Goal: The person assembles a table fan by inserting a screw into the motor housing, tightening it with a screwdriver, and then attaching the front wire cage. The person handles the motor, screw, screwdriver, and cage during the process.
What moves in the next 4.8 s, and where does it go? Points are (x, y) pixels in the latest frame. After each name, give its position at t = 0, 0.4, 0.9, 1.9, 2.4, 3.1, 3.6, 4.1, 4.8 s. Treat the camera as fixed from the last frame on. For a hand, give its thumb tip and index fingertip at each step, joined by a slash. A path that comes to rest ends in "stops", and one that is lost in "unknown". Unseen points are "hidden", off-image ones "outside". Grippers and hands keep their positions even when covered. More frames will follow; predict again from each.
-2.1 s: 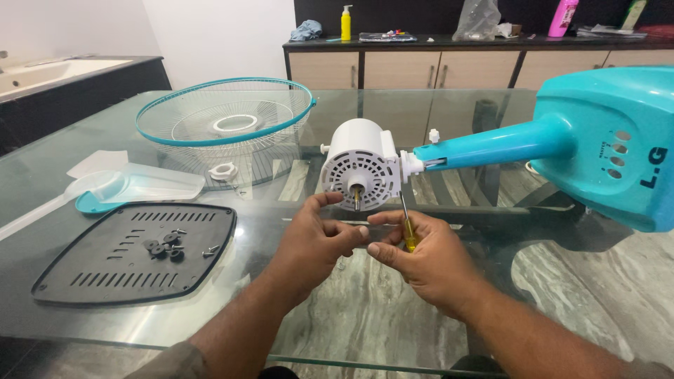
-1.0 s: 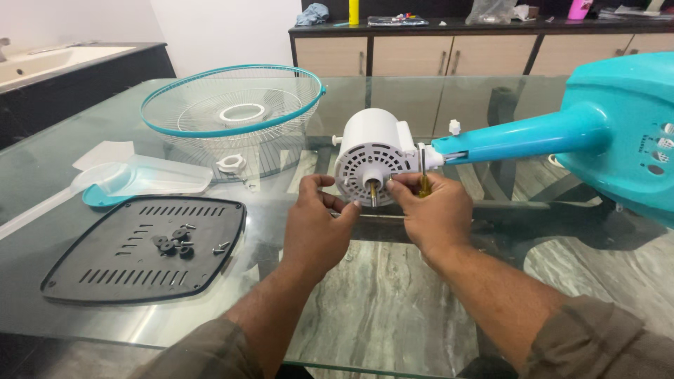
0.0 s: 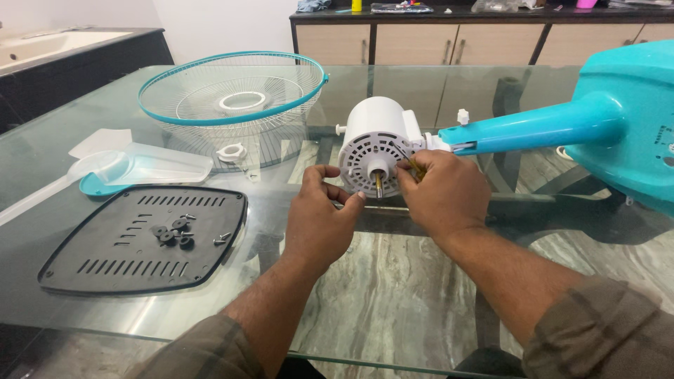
yellow-handled screwdriver: (414, 165) (426, 164) (426, 163) (402, 207) (396, 209) (396, 208) (395, 207) (391, 204) (390, 200)
left hand: (359, 196)/(335, 174) (360, 197)/(335, 173) (362, 199)/(339, 178) (410, 251)/(390, 226) (406, 257)/(392, 212) (402, 254)/(389, 211) (401, 248)/(383, 223) (400, 242)/(392, 215) (403, 238)/(370, 227)
right hand: (397, 173)/(408, 170) (397, 170)/(426, 162) (394, 168)/(424, 168) (401, 206)/(387, 203) (394, 199)/(379, 198) (396, 194)/(379, 195) (389, 190)/(378, 202) (398, 191)/(381, 200) (400, 190)/(383, 200)

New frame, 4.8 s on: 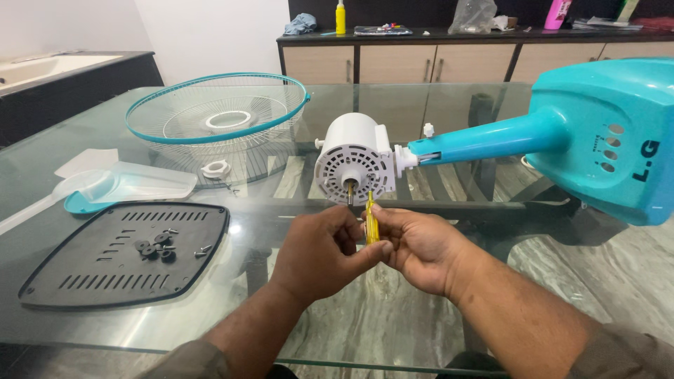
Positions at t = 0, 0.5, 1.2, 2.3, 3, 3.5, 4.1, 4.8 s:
left hand: (383, 251)/(352, 241) (357, 219)/(381, 240) (363, 223)/(370, 239) (372, 225)/(369, 238) (363, 227)/(371, 237) (368, 229)/(368, 237) (371, 227)/(370, 235) (376, 231)/(360, 231)

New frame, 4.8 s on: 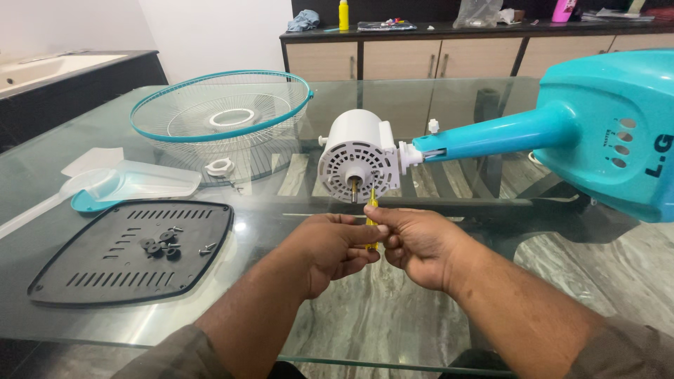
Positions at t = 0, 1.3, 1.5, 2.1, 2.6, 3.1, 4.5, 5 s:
left hand: (380, 228)/(365, 228) (371, 221)/(376, 231) (376, 226)/(371, 227) (370, 216)/(376, 226) (379, 224)/(353, 216) (358, 212)/(370, 225) (361, 216)/(369, 226) (374, 222)/(354, 218)

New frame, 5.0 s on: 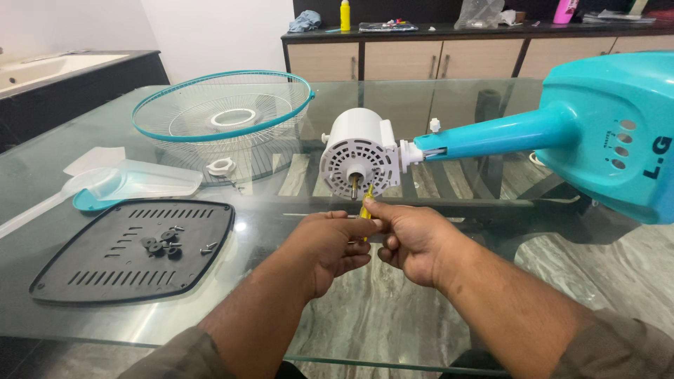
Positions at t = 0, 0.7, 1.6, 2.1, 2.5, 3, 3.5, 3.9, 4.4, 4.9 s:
yellow-handled screwdriver: (366, 210) (369, 210) (387, 209) (480, 215) (477, 218) (477, 219) (482, 222) (484, 224) (483, 221) (481, 218)
small metal screw: hidden hidden hidden (452, 245) (452, 245) (387, 211) (326, 180) (335, 183) (328, 178) (337, 179)
left hand: (374, 222)/(355, 218) (365, 217)/(360, 225) (382, 216)/(352, 222) (414, 260)/(394, 251) (457, 256)/(444, 237) (442, 240)/(434, 241) (321, 180)/(324, 187) (339, 185)/(342, 191) stops
right hand: (369, 198)/(371, 214) (367, 198)/(366, 215) (394, 204)/(379, 212) (470, 218)/(489, 219) (470, 226)/(485, 229) (470, 227)/(487, 230) (474, 231)/(491, 235) stops

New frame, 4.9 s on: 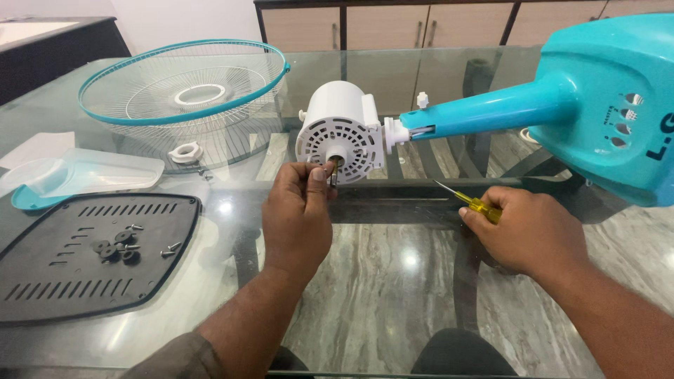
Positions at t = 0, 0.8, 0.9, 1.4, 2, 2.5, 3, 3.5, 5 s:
yellow-handled screwdriver: (474, 203) (436, 217) (421, 218) (385, 196) (384, 200) stops
small metal screw: (320, 165) (326, 181) (327, 181) (331, 181) (337, 166) (340, 167) hidden hidden hidden
left hand: (320, 169)/(325, 178) (326, 183)/(322, 184) (328, 191)/(323, 193) (333, 182)/(336, 179) (338, 170)/(333, 171) (341, 169)/(303, 160) (340, 169)/(306, 165) (337, 168)/(298, 165) (336, 164)/(331, 174)
right hand: (465, 217)/(485, 222) (431, 227)/(452, 224) (415, 228)/(432, 220) (386, 207)/(400, 206) stops

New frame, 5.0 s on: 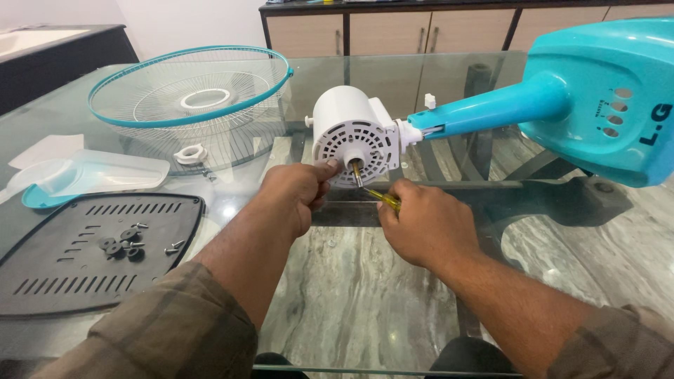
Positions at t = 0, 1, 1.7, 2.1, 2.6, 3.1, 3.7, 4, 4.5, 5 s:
yellow-handled screwdriver: (385, 199) (384, 201) (376, 204) (365, 213) (368, 213) (361, 211) (360, 212) (356, 215) stops
left hand: (337, 162)/(332, 172) (335, 161)/(333, 170) (342, 161)/(340, 174) (344, 166)/(340, 177) (345, 166)/(340, 177) (342, 165)/(339, 175) (340, 166)/(342, 176) stops
right hand: (384, 209)/(398, 206) (383, 211)/(395, 207) (376, 217)/(374, 214) (355, 208)/(352, 215) (366, 196)/(350, 206) (357, 192)/(344, 201) (362, 189)/(343, 204) (353, 194)/(337, 206) (349, 198)/(344, 206) (358, 193)/(342, 201)

